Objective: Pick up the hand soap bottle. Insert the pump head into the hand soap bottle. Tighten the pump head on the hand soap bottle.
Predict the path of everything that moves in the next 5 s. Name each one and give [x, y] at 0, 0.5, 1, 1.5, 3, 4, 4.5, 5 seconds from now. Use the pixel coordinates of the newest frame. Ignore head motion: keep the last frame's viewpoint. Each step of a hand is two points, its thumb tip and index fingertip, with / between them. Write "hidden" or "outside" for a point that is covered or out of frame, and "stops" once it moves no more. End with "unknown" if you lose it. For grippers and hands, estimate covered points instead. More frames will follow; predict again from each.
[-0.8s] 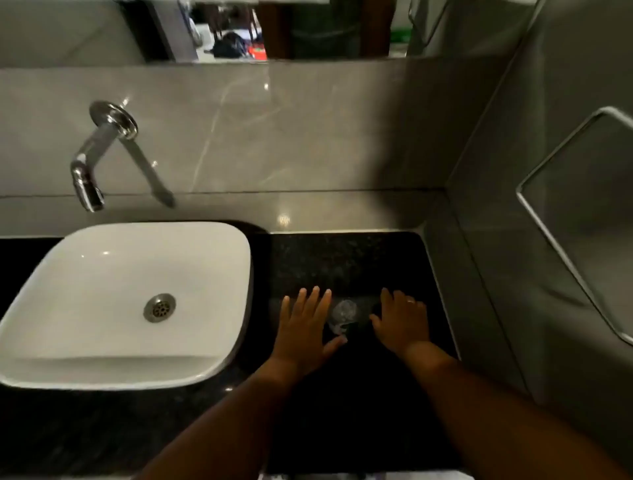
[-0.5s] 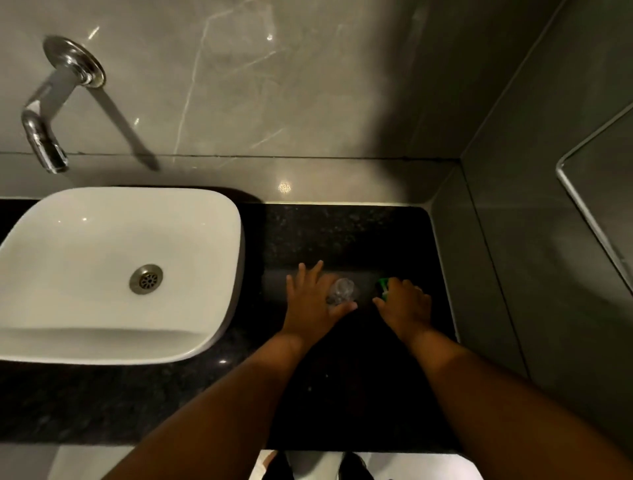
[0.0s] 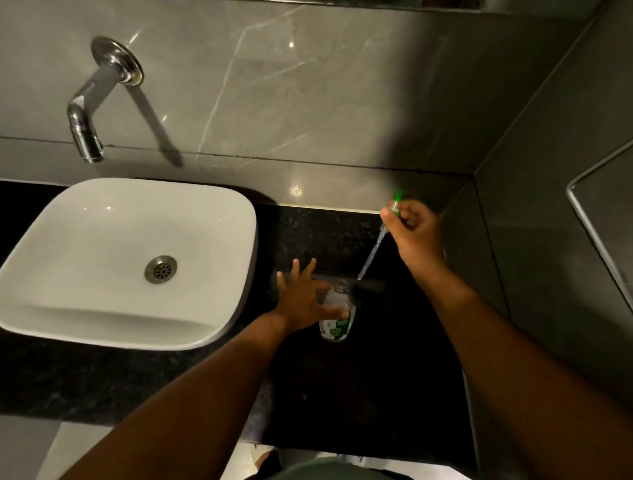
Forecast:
green pump head with tube: [394, 208] [352, 252] [342, 279] [339, 278] [352, 284] [343, 274] [342, 268] [347, 285]
left hand: [346, 313]/[334, 289] [346, 318]/[334, 292] [345, 316]/[334, 287] [342, 315]/[330, 285] [349, 320]/[336, 291] [346, 311]/[340, 296] [342, 301]/[330, 287] [342, 301]/[338, 283]
right hand: [382, 210]/[389, 211] [340, 262]/[348, 251] [335, 292]/[345, 276] [326, 293]/[361, 259] [329, 294]/[370, 259] [337, 290]/[331, 274] [331, 280]/[333, 275] [333, 298]/[345, 277]

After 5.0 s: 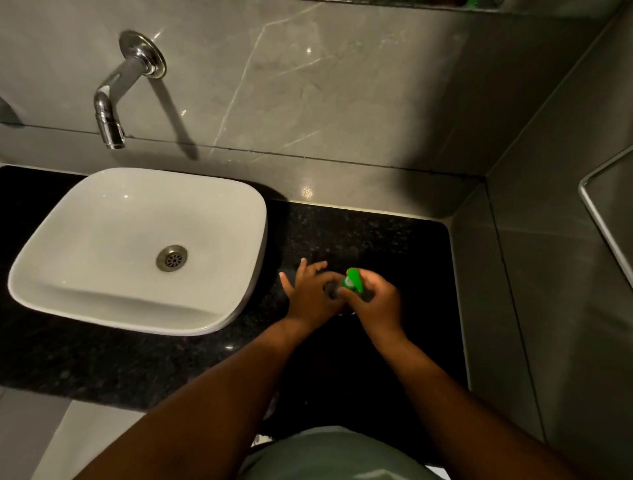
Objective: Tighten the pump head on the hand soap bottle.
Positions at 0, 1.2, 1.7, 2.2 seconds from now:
left hand: [347, 297]/[344, 279] [361, 297]/[350, 284] stops
right hand: [339, 292]/[351, 273] [355, 284]/[353, 274] stops

